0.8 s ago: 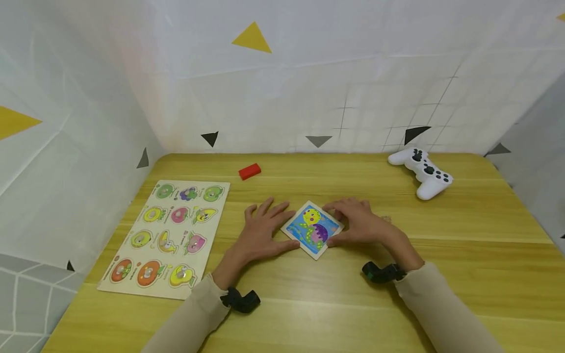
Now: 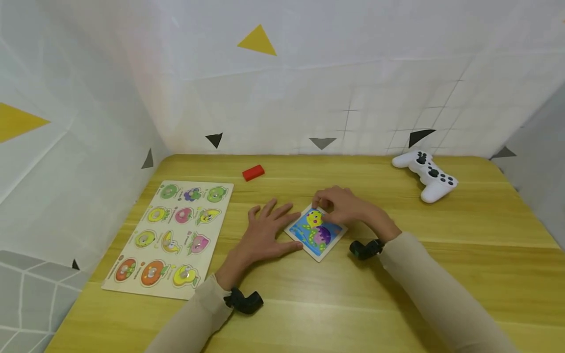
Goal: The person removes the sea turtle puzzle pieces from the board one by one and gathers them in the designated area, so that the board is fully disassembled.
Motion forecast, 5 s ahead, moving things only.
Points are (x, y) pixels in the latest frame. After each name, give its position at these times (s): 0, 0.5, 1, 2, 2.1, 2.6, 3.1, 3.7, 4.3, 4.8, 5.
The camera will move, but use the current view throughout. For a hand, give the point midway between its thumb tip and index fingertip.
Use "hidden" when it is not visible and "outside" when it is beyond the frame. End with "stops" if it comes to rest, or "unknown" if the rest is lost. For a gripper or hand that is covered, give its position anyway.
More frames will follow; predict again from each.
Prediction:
yellow and blue turtle face puzzle piece: (313, 214) (313, 214) (313, 214) (314, 213) (313, 213) (313, 212) (316, 209) (323, 200) (325, 197) stops
blue and purple puzzle corner piece: (335, 228) (335, 228) (335, 228) (335, 228) (335, 228) (336, 229) (336, 221) (331, 215) stops
right hand: (324, 214) (322, 217) (322, 215) (321, 213) (319, 213) (317, 212) (321, 205) (329, 195) stops

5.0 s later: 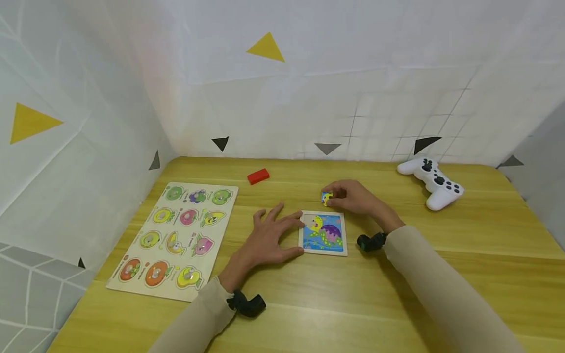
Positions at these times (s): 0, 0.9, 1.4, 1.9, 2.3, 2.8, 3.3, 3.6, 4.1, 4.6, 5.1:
yellow and blue turtle face puzzle piece: (327, 198) (310, 180) stops
right hand: (331, 198) (315, 178) (316, 175) (332, 184) (338, 207) (327, 220) (327, 226) stops

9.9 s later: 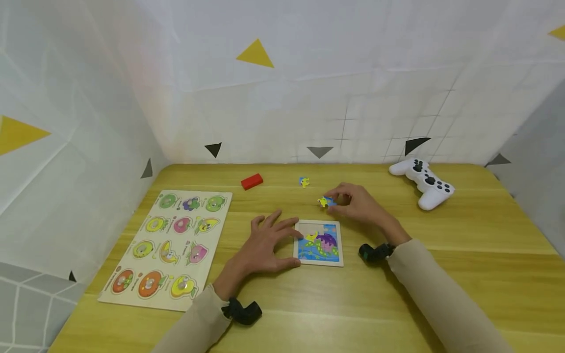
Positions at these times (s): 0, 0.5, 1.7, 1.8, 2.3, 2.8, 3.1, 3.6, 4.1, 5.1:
blue puzzle edge piece with yellow patch: (326, 202) (326, 191) (320, 180) stops
right hand: (332, 204) (332, 191) (327, 180) (327, 180) (328, 180) (330, 177) (336, 182) (335, 201) (332, 223) (333, 237)

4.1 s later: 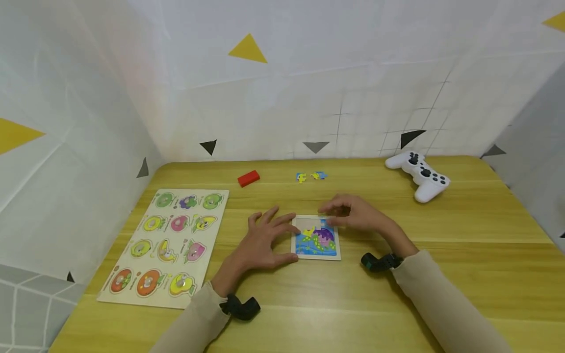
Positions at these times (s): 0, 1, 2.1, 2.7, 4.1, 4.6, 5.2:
blue and purple puzzle corner piece: (328, 225) (328, 225) (327, 226) (327, 223) (329, 221) (332, 214) (339, 204)
right hand: (329, 218) (330, 232) (331, 233) (331, 226) (333, 221) (336, 214) (343, 204)

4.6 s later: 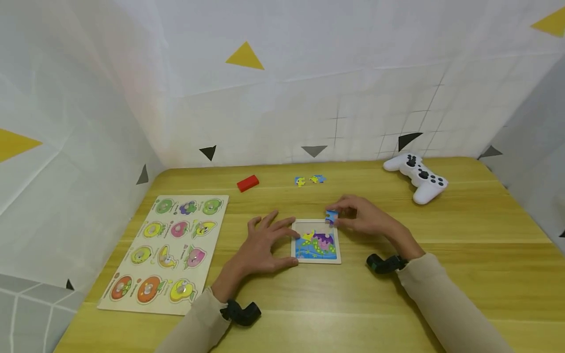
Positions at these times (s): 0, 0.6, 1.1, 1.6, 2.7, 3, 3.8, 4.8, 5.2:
blue and purple puzzle corner piece: (331, 217) (338, 207) (340, 198) (340, 190) (336, 178) stops
right hand: (336, 217) (342, 207) (346, 197) (345, 188) (341, 177) (342, 176) (345, 174) (340, 196) (322, 217)

